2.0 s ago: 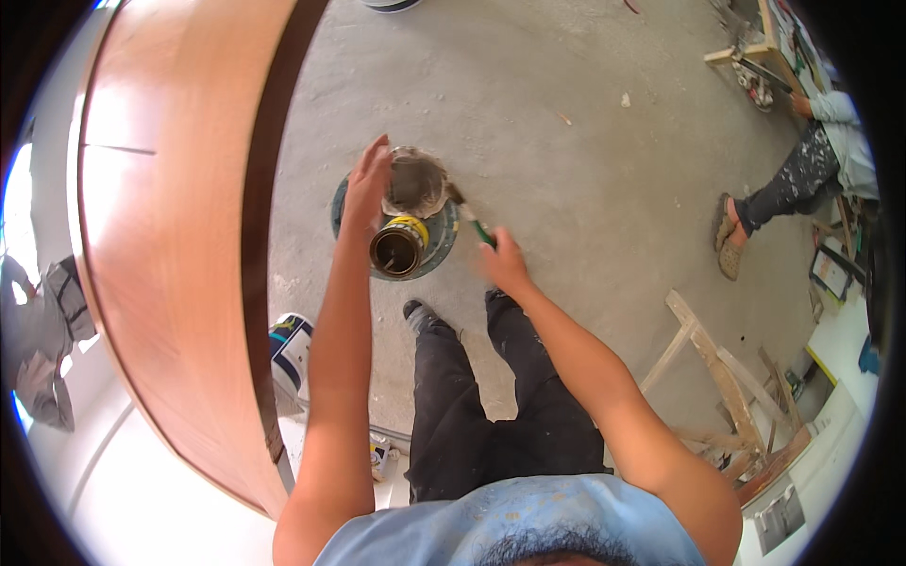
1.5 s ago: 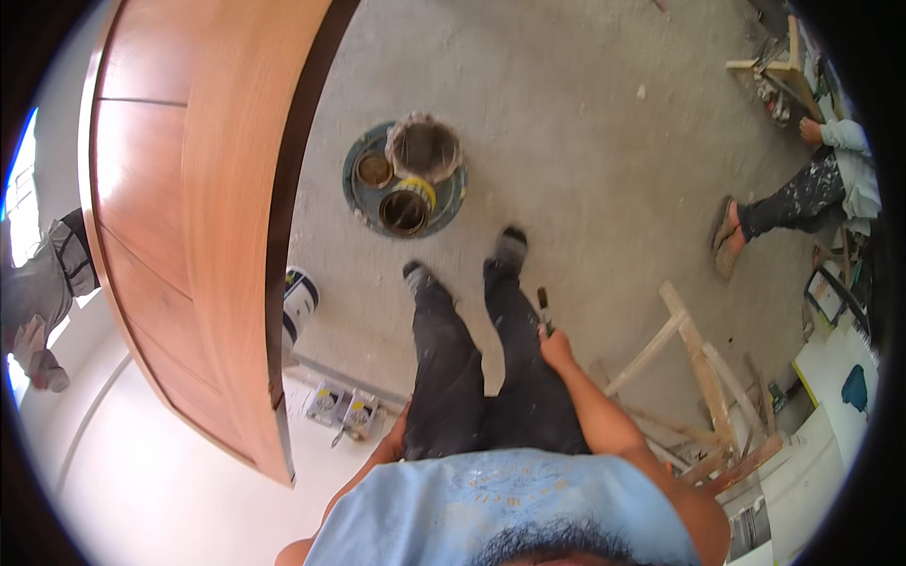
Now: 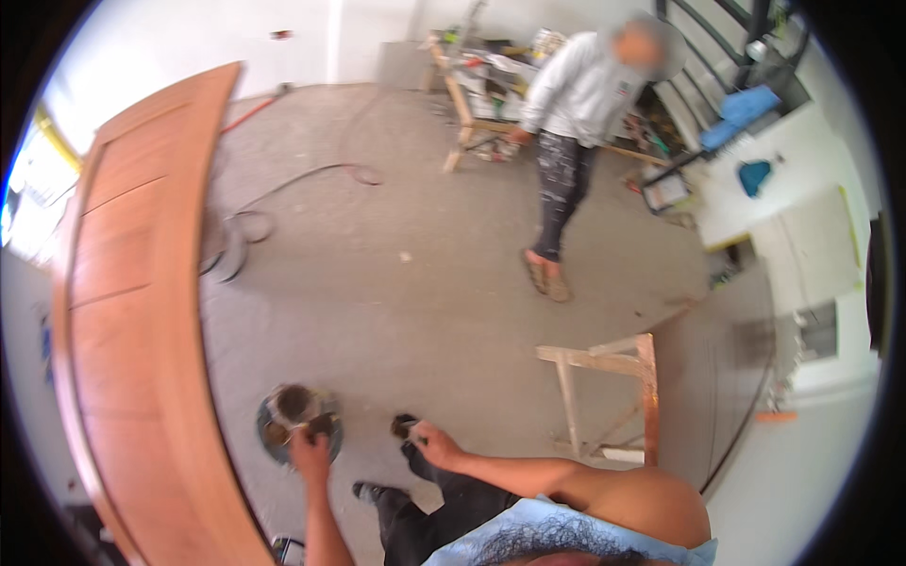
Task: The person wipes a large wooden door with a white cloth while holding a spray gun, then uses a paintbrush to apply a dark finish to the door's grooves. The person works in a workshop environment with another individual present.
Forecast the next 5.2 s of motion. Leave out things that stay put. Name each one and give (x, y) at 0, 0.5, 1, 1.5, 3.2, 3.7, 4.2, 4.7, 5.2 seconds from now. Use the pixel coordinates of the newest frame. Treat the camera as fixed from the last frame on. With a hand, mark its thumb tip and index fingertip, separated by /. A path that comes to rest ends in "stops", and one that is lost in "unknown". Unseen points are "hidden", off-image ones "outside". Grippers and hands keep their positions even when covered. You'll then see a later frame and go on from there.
green-handled paintbrush: (411, 434) (377, 481) (398, 455) (571, 258) (690, 189) (690, 154) (699, 153) stops
dark flat putty scraper: (321, 424) (363, 523) (370, 452) (586, 255) (691, 190) (690, 153) (697, 148) (699, 150) (702, 153)
light blue sweatshirt: (740, 116) (740, 116) (740, 116) (740, 116) (740, 116) (740, 116) (749, 122) (747, 144) (738, 137)
left hand: (320, 433)/(310, 430) (355, 526)/(345, 523) (355, 476)/(344, 469) (574, 258)/(567, 249) (695, 185)/(685, 179) (693, 152)/(684, 145) (700, 149)/(693, 142) (707, 155)/(700, 150) (706, 155)/(697, 149)
right hand: (416, 442)/(414, 432) (399, 506)/(399, 488) (413, 496)/(415, 475) (563, 300)/(565, 299) (739, 210)/(732, 212) (746, 164)/(746, 162) (740, 157)/(736, 150) (737, 136)/(734, 129) (710, 125)/(705, 118)

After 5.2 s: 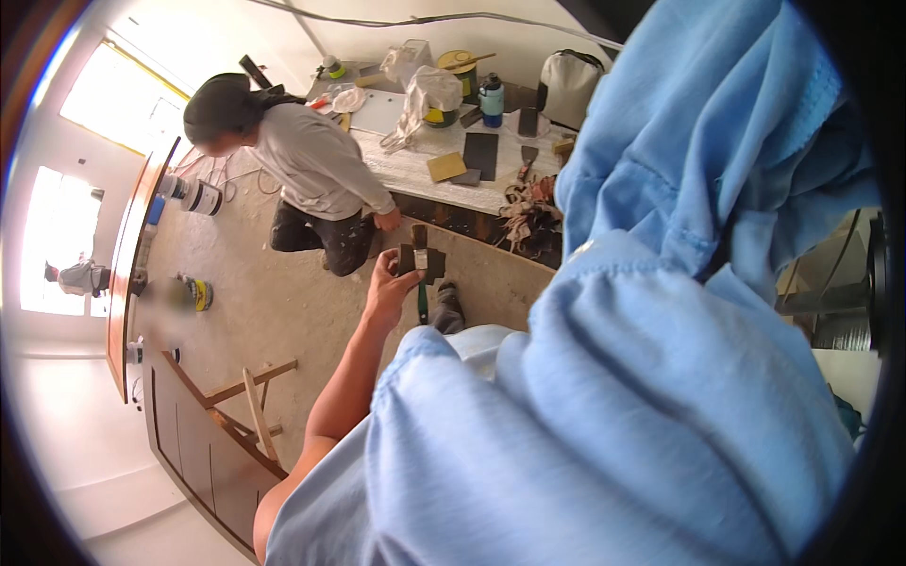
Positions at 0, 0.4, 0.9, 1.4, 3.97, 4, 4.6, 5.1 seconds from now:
green-handled paintbrush: (420, 270) (442, 259) (470, 245) (389, 278) (158, 337) (161, 336) (177, 325) (177, 325)
dark flat putty scraper: (422, 263) (442, 253) (468, 241) (386, 269) (157, 322) (161, 322) (175, 310) (175, 311)
light blue sweatshirt: (679, 269) (518, 184) (718, 192) (659, 144) hidden hidden hidden hidden
thin stirring stick: hidden hidden hidden hidden (155, 306) (155, 306) (164, 300) (172, 296)
left hand: (420, 272)/(405, 250) (445, 249)/(432, 225) (471, 258)/(457, 230) (390, 278)/(372, 257) (154, 329)/(160, 326) (158, 329)/(164, 326) (173, 318)/(178, 315) (172, 319)/(178, 315)
right hand: (472, 189)/(467, 166) (433, 207)/(427, 181) (583, 145)/(582, 116) (614, 286)/(614, 247) (152, 296)/(153, 296) (155, 296)/(156, 296) (175, 302)/(176, 301) (173, 296)/(173, 295)

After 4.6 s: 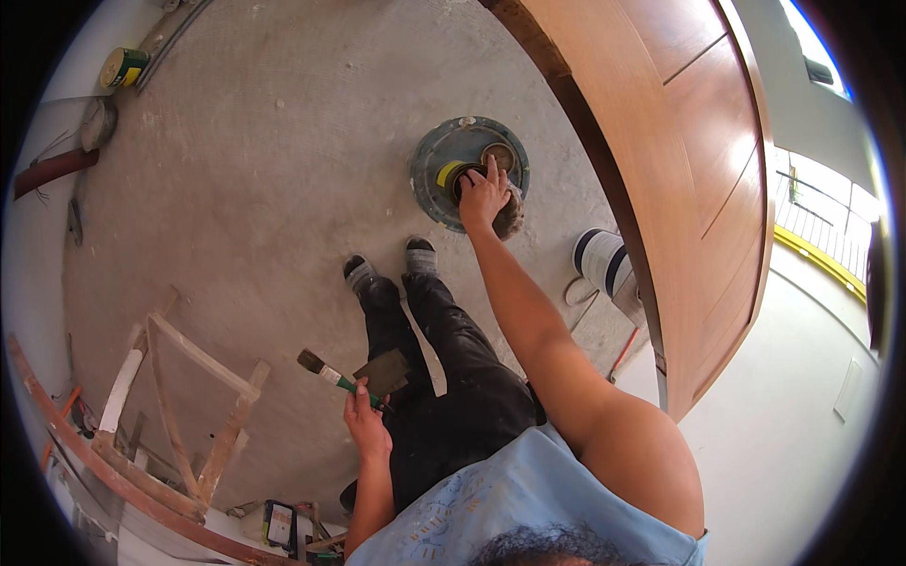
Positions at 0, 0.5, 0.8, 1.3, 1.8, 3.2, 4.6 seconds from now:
right hand: (463, 180)/(467, 175) (481, 195)/(484, 194) (481, 195)/(482, 191) (476, 201)/(475, 199) (470, 198)/(472, 199) (479, 196)/(478, 197) (479, 190)/(478, 195)

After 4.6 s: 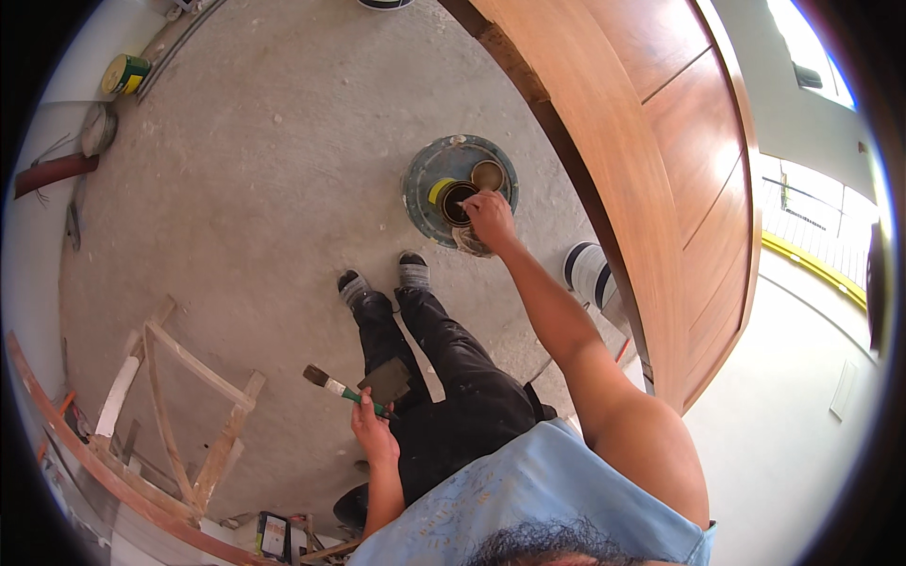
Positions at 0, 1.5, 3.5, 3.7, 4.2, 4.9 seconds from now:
green-handled paintbrush: (343, 391) (340, 386) (288, 306) (225, 219) outside (817, 322)
dark flat putty scraper: (385, 382) (382, 379) (356, 319) (292, 254) outside (788, 388)
left hand: (362, 396)/(368, 388) (361, 394)/(367, 386) (335, 340)/(323, 319) (250, 250)/(256, 242) outside (809, 351)/(786, 334)
right hand: (469, 205)/(469, 209) (467, 206)/(467, 207) (455, 299)/(455, 301) (463, 306)/(464, 307) (435, 326)/(441, 326) (677, 381)/(656, 305)

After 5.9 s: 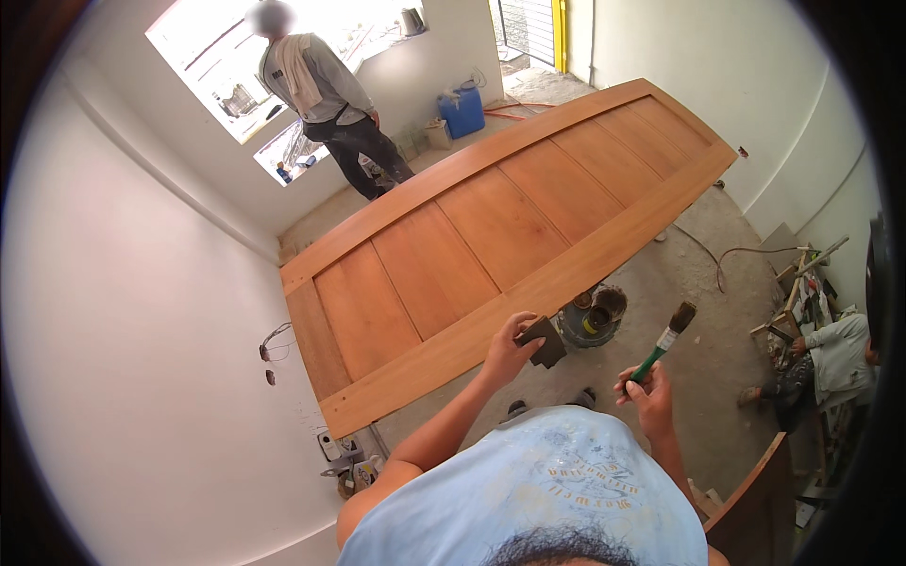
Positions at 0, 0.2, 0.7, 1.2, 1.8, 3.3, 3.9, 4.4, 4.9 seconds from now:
green-handled paintbrush: (662, 344) (659, 345) (623, 362) (646, 359) (667, 307) (621, 312) (611, 318) (620, 315) (626, 318)
dark flat putty scraper: (542, 342) (550, 357) (581, 375) (597, 366) (574, 376) (535, 406) (536, 410) (535, 411) (449, 473)
left hand: (544, 338)/(539, 318) (550, 360)/(550, 337) (579, 379)/(590, 364) (601, 367)/(611, 348) (577, 373)/(574, 366) (524, 401)/(526, 400) (525, 406)/(525, 405) (520, 409)/(521, 407) (439, 468)/(438, 468)
right hand: (630, 381)/(636, 372) (625, 373)/(627, 365) (601, 372)/(603, 367) (625, 362)/(626, 361) (677, 337)/(678, 333) (620, 311)/(623, 312) (612, 318)/(614, 318) (626, 313)/(626, 314) (647, 305)/(643, 304)

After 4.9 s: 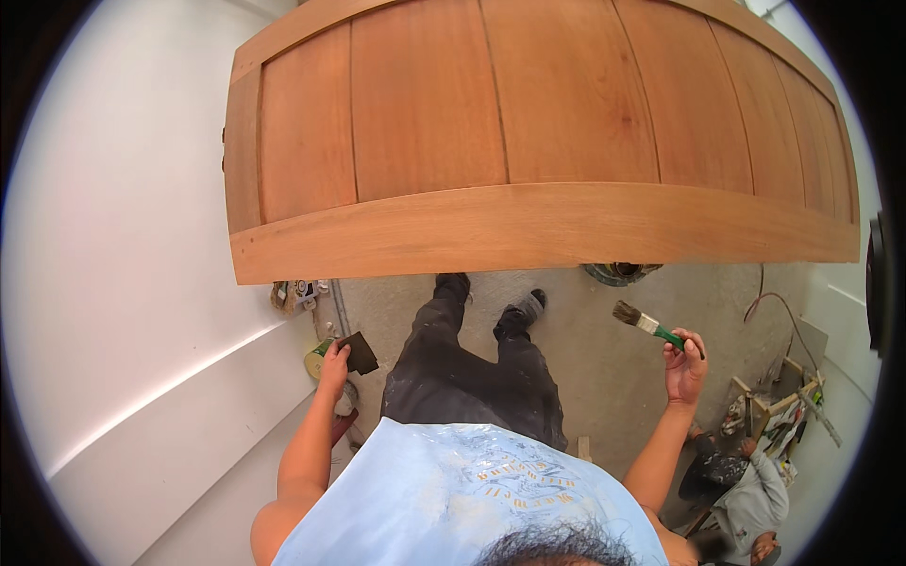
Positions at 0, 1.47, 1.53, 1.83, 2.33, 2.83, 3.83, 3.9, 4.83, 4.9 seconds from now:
green-handled paintbrush: (654, 327) (328, 32) (329, 31) (329, 35) (331, 55) (329, 33) (327, 98) (331, 82) (324, 29) (324, 32)
dark flat putty scraper: (358, 354) (333, 337) (334, 337) (335, 337) (339, 339) (342, 343) (369, 357) stops
left hand: (348, 346)/(351, 341) (320, 328)/(326, 323) (322, 329)/(328, 324) (322, 329)/(328, 324) (327, 331)/(334, 327) (330, 336)/(337, 332) (354, 354)/(360, 350) (356, 358)/(361, 354) stops
right hand: (687, 340)/(684, 330) (327, 30)/(333, 24) (328, 36)/(334, 28) (326, 36)/(333, 30) (329, 49)/(337, 44) (327, 34)/(333, 29) (318, 86)/(333, 89) (321, 66)/(335, 67) (323, 31)/(328, 27) (323, 37)/(329, 32)

